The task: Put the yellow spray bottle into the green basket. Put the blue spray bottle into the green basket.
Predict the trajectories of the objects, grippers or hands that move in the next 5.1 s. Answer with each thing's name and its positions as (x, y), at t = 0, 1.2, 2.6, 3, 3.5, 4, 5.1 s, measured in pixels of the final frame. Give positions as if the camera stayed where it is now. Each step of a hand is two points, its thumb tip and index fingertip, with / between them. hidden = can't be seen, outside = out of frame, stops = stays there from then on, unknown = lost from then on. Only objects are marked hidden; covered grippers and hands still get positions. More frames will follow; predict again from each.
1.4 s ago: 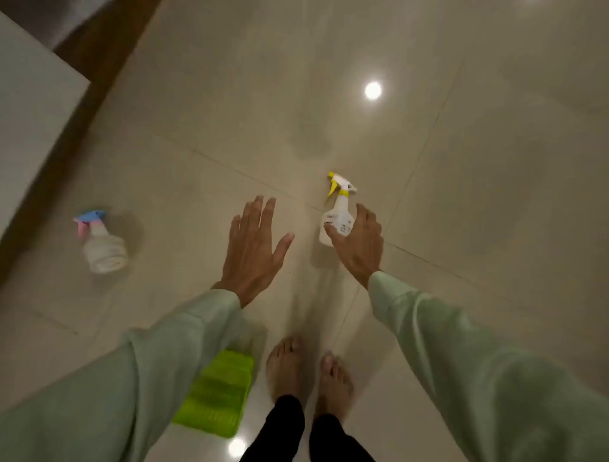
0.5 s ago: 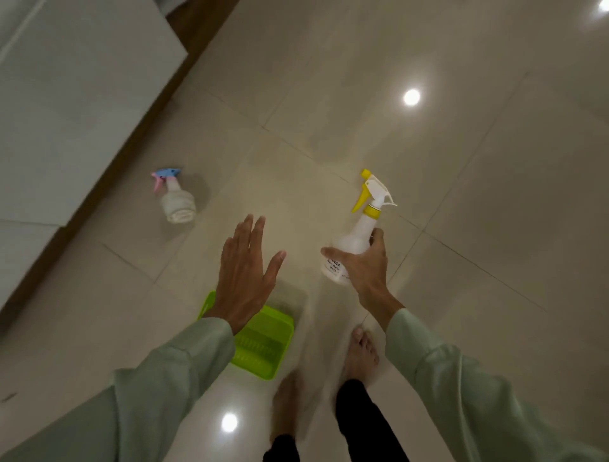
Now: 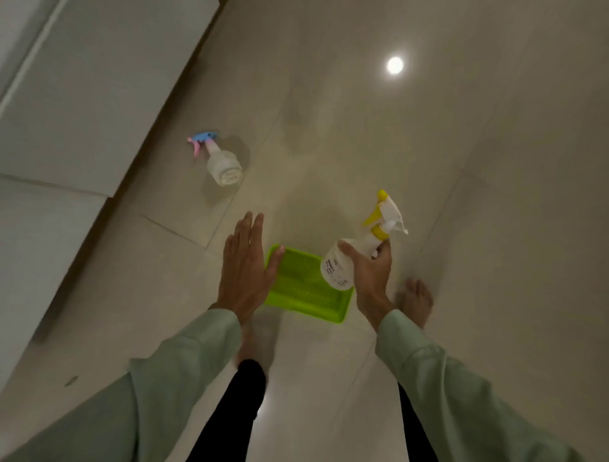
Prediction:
yellow spray bottle: (357, 248) (332, 279) hidden hidden (327, 285) stops
blue spray bottle: (220, 162) (220, 162) (211, 160) (203, 170) (263, 255) (282, 277) (264, 280)
left hand: (280, 246)/(259, 215) (289, 267)/(280, 239) (174, 172)/(164, 153) (159, 178)/(153, 155) (195, 252)/(184, 219) (234, 279)/(229, 251) (215, 284)/(207, 254)
right hand: (340, 243)/(362, 235) (322, 292)/(350, 280) (199, 159)/(221, 148) (193, 172)/(208, 173) (264, 254)/(275, 245) (276, 275)/(291, 276) (261, 305)/(295, 288)

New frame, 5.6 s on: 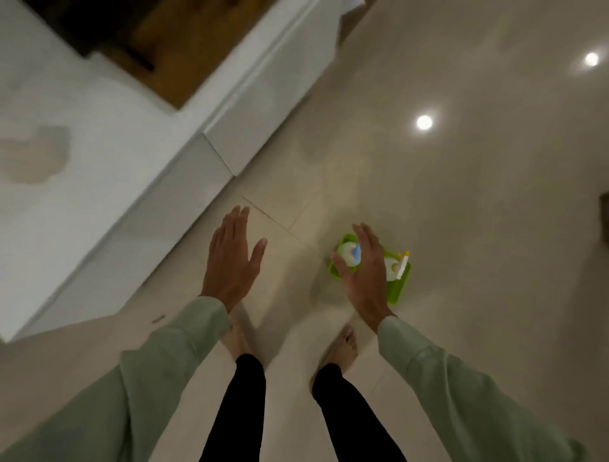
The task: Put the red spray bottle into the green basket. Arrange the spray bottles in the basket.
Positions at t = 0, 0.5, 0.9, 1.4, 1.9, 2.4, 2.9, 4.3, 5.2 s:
red spray bottle: (29, 160) (29, 160) (29, 160) (29, 160) (33, 177) (109, 188) (306, 265) (368, 271) (373, 274)
left hand: (262, 239)/(244, 209) outside outside outside outside (1, 214)/outside (216, 251)/(209, 218) (341, 252)/(339, 233) (364, 249)/(360, 238)
right hand: (334, 255)/(353, 229) (61, 268)/(78, 205) outside outside outside/(18, 168) (47, 178)/(75, 160) (290, 260)/(309, 246) (362, 273)/(369, 270) (394, 269)/(407, 267)

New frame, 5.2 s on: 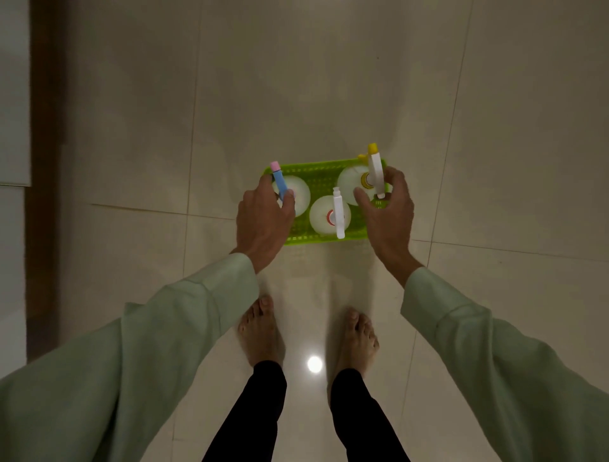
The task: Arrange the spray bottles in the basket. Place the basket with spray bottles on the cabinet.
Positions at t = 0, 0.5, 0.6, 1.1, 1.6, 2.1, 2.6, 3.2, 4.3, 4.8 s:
yellow spray bottle: (362, 181) (361, 182) (360, 181) outside stops
blue spray bottle: (289, 193) (292, 191) (292, 190) (289, 190) outside stops
red spray bottle: (331, 215) (331, 215) (331, 215) (331, 215) (328, 216) outside stops
green plastic basket: (327, 202) (327, 202) (327, 202) (327, 202) (327, 202) (327, 202) (324, 204) (207, 212) outside outside
left hand: (289, 187)/(276, 172) (292, 182)/(284, 169) (292, 182)/(285, 167) (291, 189)/(274, 177) (280, 200)/(266, 192) (266, 218)/(247, 199) (267, 238)/(275, 206) (123, 306)/(90, 243) outside outside
right hand: (357, 189)/(377, 172) (368, 181)/(370, 184) (366, 181)/(369, 181) (329, 213)/(349, 203) (326, 215)/(335, 213) (385, 216)/(404, 201) (389, 226)/(377, 204) (342, 220)/(313, 196) outside outside

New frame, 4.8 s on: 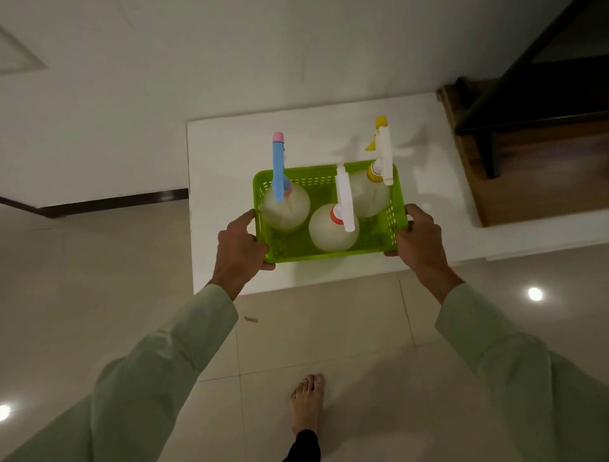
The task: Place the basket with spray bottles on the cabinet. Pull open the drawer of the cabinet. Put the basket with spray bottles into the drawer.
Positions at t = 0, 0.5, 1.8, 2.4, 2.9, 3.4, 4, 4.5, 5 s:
green plastic basket: (330, 211) (328, 213) (328, 213) (328, 213) (328, 213) (328, 213) (328, 213) (332, 221) (363, 327)
white cabinet drawer: (459, 375) (459, 375) (362, 274) (351, 300) (352, 317) (353, 338) (357, 355) stops
left hand: (260, 250)/(253, 211) (252, 276)/(239, 253) (299, 276)/(245, 240) (313, 345)/(313, 334) (311, 383)/(320, 363) (315, 445)/(328, 411) (285, 308)/(269, 291) (267, 261)/(263, 237) (283, 357)/(272, 323)
right hand: (406, 237)/(392, 221) (402, 299)/(398, 299) (363, 289)/(340, 288) (377, 352)/(377, 335) (394, 369)/(380, 354) (417, 432)/(391, 406) (413, 281)/(425, 262) (406, 243)/(390, 221) (431, 330)/(423, 307)

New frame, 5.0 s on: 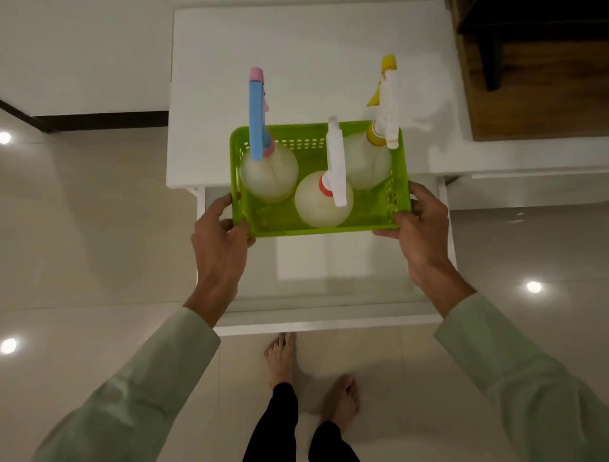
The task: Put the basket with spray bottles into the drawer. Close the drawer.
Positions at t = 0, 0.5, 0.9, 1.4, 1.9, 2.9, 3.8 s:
green plastic basket: (320, 179) (339, 258) (333, 250) (332, 252) (333, 251) (333, 251) hidden
white cabinet drawer: (324, 262) (324, 262) (324, 262) (324, 262) (324, 262) (326, 237) (314, 191)
left hand: (242, 226)/(235, 194) (278, 289)/(273, 272) (283, 288)/(276, 271) (282, 292)/(278, 279) (276, 292)/(266, 269) (299, 298)/(305, 279) (277, 187)/(294, 161)
right hand: (398, 217)/(390, 184) (399, 281)/(393, 257) (381, 270)/(376, 258) (379, 276)/(375, 272) (381, 279)/(387, 266) (358, 292)/(358, 280) (369, 186)/(347, 152)

